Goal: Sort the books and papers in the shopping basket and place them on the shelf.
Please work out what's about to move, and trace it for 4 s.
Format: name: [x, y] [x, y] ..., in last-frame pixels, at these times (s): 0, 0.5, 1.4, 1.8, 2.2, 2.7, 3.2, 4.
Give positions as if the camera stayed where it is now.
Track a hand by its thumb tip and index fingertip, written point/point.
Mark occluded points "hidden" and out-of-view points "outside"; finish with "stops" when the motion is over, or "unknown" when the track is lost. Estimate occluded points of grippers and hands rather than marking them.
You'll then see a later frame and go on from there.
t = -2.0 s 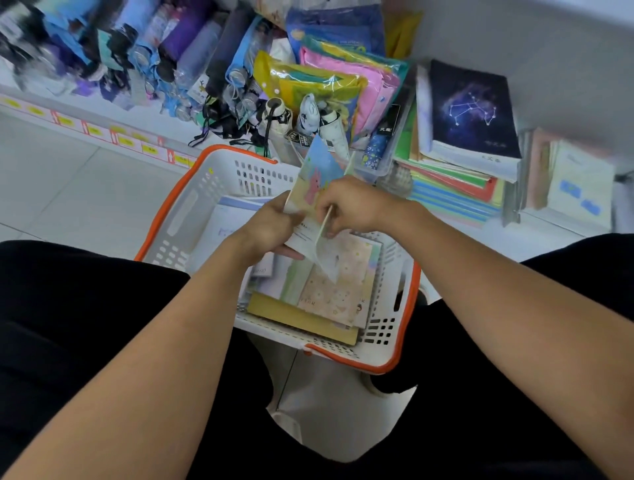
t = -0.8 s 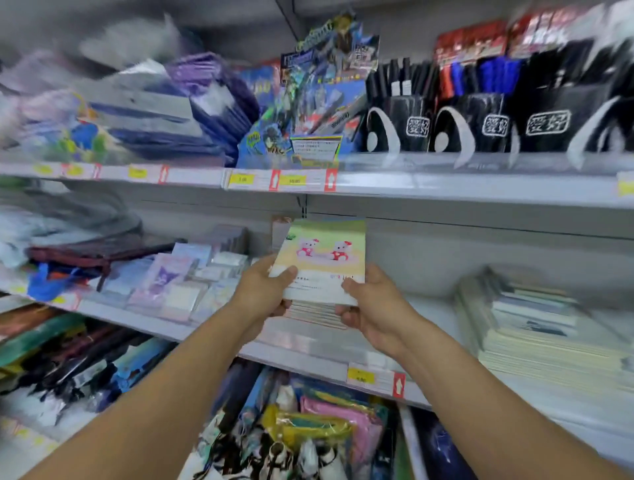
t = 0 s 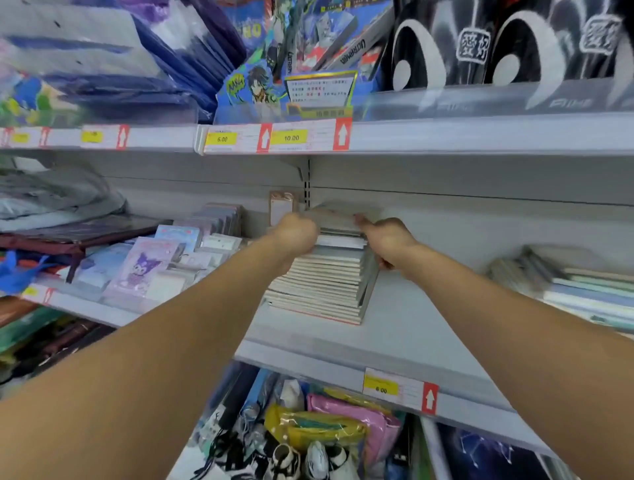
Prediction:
peach patterned notebook: outside outside outside outside outside outside outside [258, 405]
left hand: [311, 231]/[310, 226] outside outside outside outside outside outside outside
right hand: [358, 212]/[366, 238] outside outside outside outside outside outside [334, 474]/[335, 428]

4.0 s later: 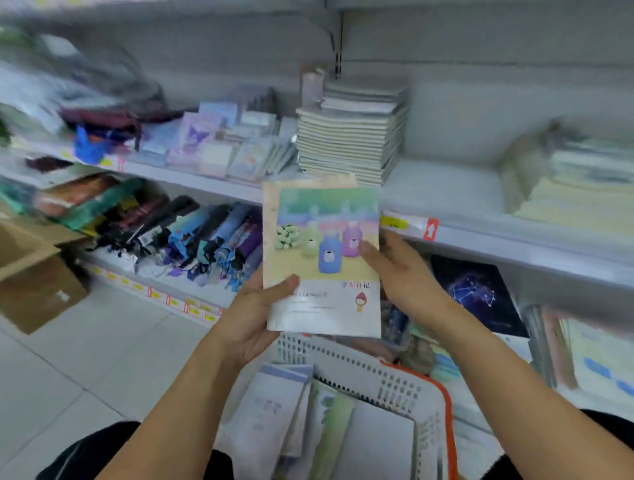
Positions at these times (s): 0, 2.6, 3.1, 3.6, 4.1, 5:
white notebook with blue lettering: [263, 424] [313, 399] [315, 414] [294, 417] [319, 183] [366, 75]
white notebook with blue top band: hidden [265, 411] [273, 418] [296, 362] [331, 124] [364, 93]
left hand: [297, 280]/[301, 257] [259, 419]/[237, 421] [271, 414]/[256, 413] [290, 407]/[294, 406] [302, 173]/[302, 177] [342, 91]/[343, 90]
right hand: [357, 245]/[358, 228] [330, 394]/[330, 393] [336, 409]/[334, 403] [321, 415]/[318, 398] [341, 205]/[346, 189] [380, 76]/[394, 90]

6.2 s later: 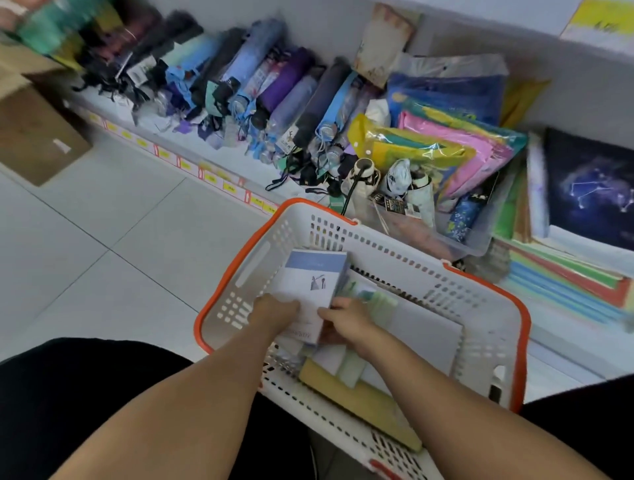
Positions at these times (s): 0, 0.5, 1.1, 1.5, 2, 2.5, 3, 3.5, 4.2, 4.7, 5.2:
blue-banded Photo Studio notebook: [307, 294] [367, 322] [363, 340] [368, 350] [389, 316] hidden hidden hidden hidden hidden hidden
white and lavender photo notebook: hidden [315, 306] [332, 287] [330, 297] [305, 230] hidden outside outside hidden hidden hidden
purple notebook: hidden hidden [312, 283] [312, 283] [312, 283] [312, 283] [312, 283] [312, 283] [312, 283] [329, 309] [304, 295]
left hand: [298, 298]/[274, 302] [313, 320]/[286, 320] [333, 323]/[325, 329] [333, 310]/[332, 319] [277, 224]/[283, 225] outside unknown
right hand: [318, 314]/[318, 312] [399, 334]/[404, 338] [381, 343]/[383, 341] [388, 355]/[377, 340] [410, 300]/[389, 280] outside unknown

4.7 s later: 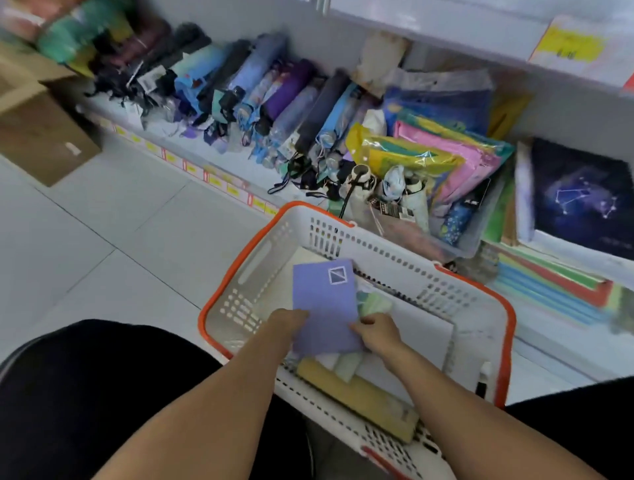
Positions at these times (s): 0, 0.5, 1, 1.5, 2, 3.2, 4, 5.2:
purple notebook: [326, 307] [302, 293] [293, 307] [259, 266] [273, 273] [289, 197] hidden hidden
cream notebook: [281, 285] [281, 285] [281, 285] [281, 285] [301, 294] [360, 220] hidden hidden
left hand: [309, 312]/[295, 321] [290, 304]/[289, 295] [281, 318]/[272, 315] [237, 306]/[232, 284] [248, 305]/[249, 291] [324, 227]/[323, 214] outside [297, 292]/[293, 289]
right hand: [348, 326]/[355, 332] [367, 308]/[383, 309] [396, 312]/[397, 305] [322, 294]/[329, 294] [311, 285]/[321, 288] [390, 208]/[398, 192] unknown

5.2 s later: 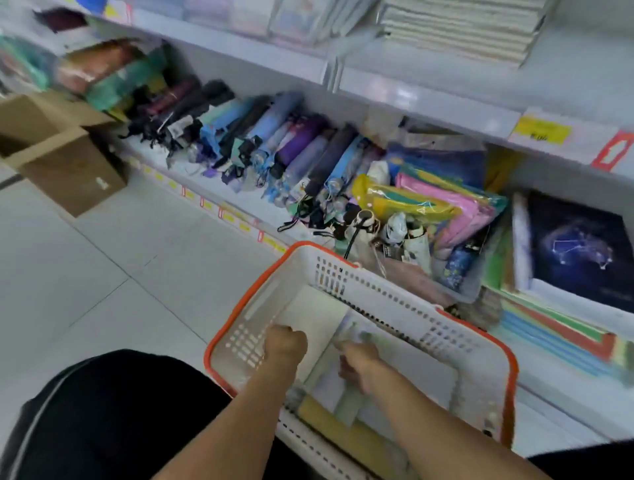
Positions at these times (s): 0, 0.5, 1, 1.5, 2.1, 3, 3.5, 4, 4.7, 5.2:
second cream notebook: [309, 325] [306, 325] [328, 243] outside outside hidden hidden hidden hidden hidden
green-edged landscape notebook: [345, 381] [345, 381] [345, 381] [345, 381] [345, 381] [345, 381] [352, 369] [322, 313] [318, 178] hidden
pale blue landscape notebook with white back: [416, 376] [416, 376] [416, 376] [416, 376] [416, 376] [416, 376] [416, 376] [378, 406] [371, 237] outside
left hand: [300, 331]/[297, 328] [291, 353]/[292, 354] [318, 290]/[325, 275] outside outside [321, 384]/[311, 378] [326, 371]/[328, 373] [301, 341]/[305, 324] [363, 183]/[358, 149] outside
right hand: [333, 344]/[338, 349] [307, 338]/[309, 342] [361, 268]/[352, 251] outside outside [386, 383]/[411, 394] [376, 360]/[381, 369] [390, 396]/[399, 376] [373, 273]/[376, 188] outside

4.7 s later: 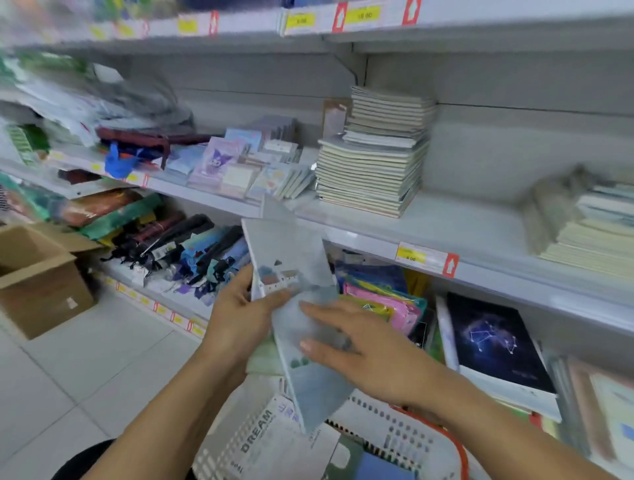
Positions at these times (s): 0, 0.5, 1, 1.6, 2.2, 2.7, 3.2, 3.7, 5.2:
green-edged landscape notebook: [269, 287] hidden hidden [470, 239] hidden hidden hidden hidden hidden
pale blue landscape notebook with white back: [302, 322] [414, 198] [488, 226] [470, 219] [468, 212] stops
white and green DREAM notebook: [287, 450] [287, 450] [287, 450] [287, 450] [287, 450] [292, 464] [294, 471] [289, 347] [256, 242]
blue astronaut notebook: [384, 469] [384, 469] [384, 469] [384, 469] [384, 469] [384, 469] [384, 469] [384, 469] [249, 342]
left hand: [297, 289]/[293, 270] [378, 181]/[366, 160] [430, 234]/[442, 216] [432, 227]/[419, 225] [396, 227]/[398, 223] [285, 381]/[287, 366] [272, 386]/[273, 373] [280, 368]/[244, 395] [211, 279]/[208, 242]
right hand: [302, 342]/[307, 292] [480, 217]/[461, 211] [542, 243]/[530, 250] [498, 247]/[545, 244] [449, 217]/[449, 233] [303, 479]/[339, 434] [323, 452]/[333, 440] [332, 376]/[328, 360] [228, 346]/[233, 284]

